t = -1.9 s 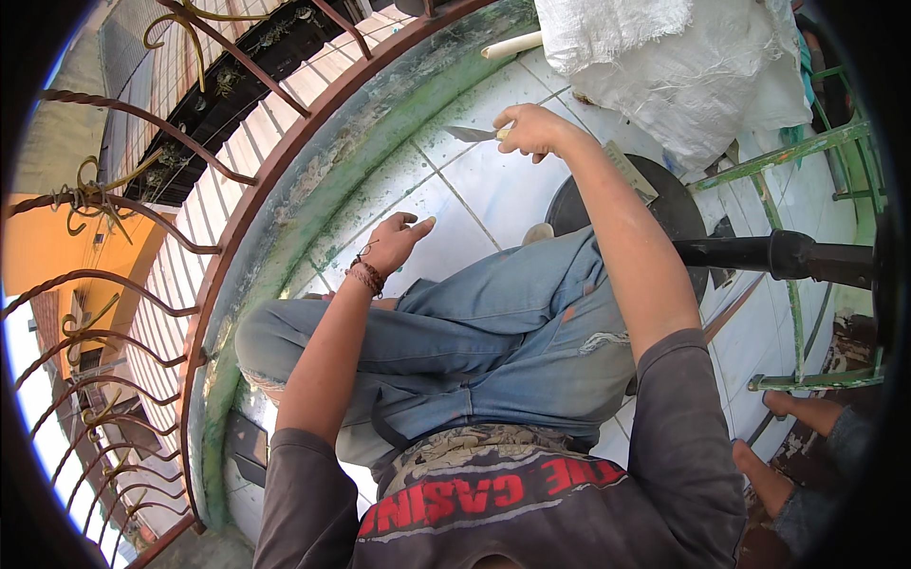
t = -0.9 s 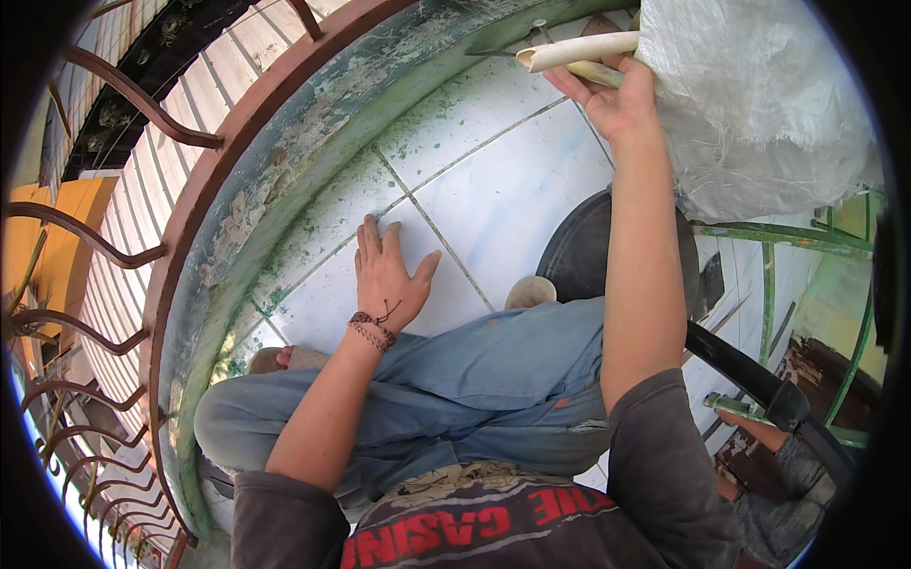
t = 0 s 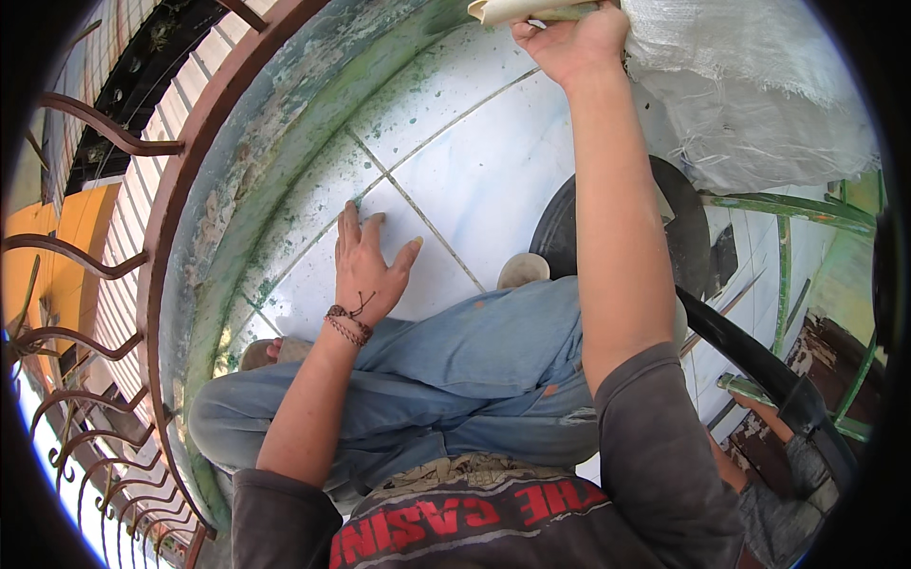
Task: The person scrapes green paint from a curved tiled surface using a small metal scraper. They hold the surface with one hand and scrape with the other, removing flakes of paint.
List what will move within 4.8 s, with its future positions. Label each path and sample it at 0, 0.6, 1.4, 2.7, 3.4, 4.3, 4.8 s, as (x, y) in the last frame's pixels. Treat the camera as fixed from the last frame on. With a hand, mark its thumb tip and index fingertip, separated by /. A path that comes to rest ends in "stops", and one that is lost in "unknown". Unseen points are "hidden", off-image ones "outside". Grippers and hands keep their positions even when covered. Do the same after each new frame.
small metal scraper with pale green handle: (548, 13) (558, 19) (528, 20) (499, 51) (353, 191) (372, 78) (367, 56)
right hand: outside outside (580, 3)/(539, 4) (513, 37)/(494, 34) (355, 282)/(378, 181) (341, 212)/(343, 201) (339, 211)/(340, 194)

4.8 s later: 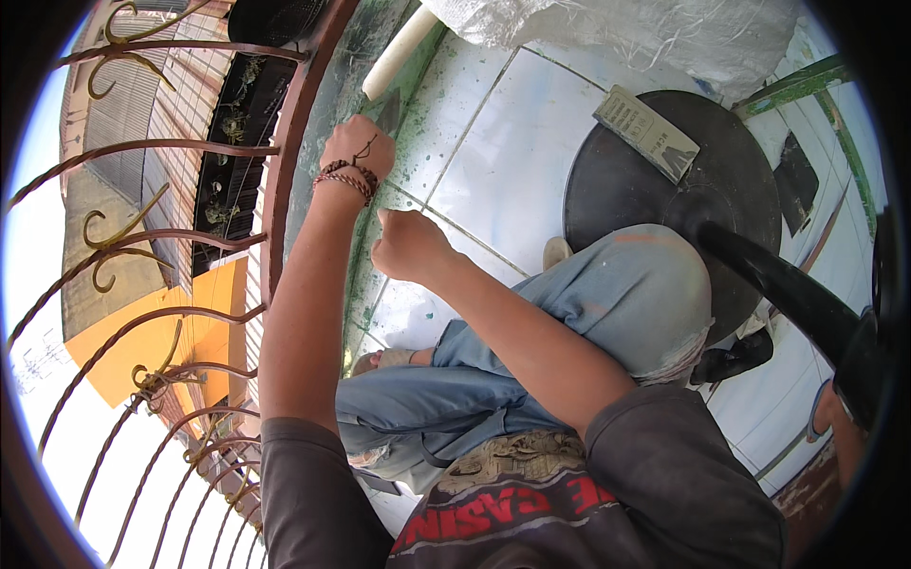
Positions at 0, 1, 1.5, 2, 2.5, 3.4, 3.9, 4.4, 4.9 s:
small metal scraper with pale green handle: (362, 131) (367, 281) (360, 276) (413, 227) (425, 156) (479, 53) (478, 24) (475, 55) (482, 44)
left hand: (376, 141)/(371, 146) (369, 296)/(362, 289) (365, 298)/(362, 288) (418, 266)/(403, 235) (446, 231)/(402, 213) (457, 237)/(409, 218) unknown
right hand: (388, 247)/(392, 233) (434, 271)/(438, 215) (456, 294)/(461, 213) (401, 229)/(418, 200) (411, 160)/(424, 124) (443, 82)/(469, 40) (437, 51)/(462, 13) (454, 66)/(459, 31) (473, 42)/(466, 20)

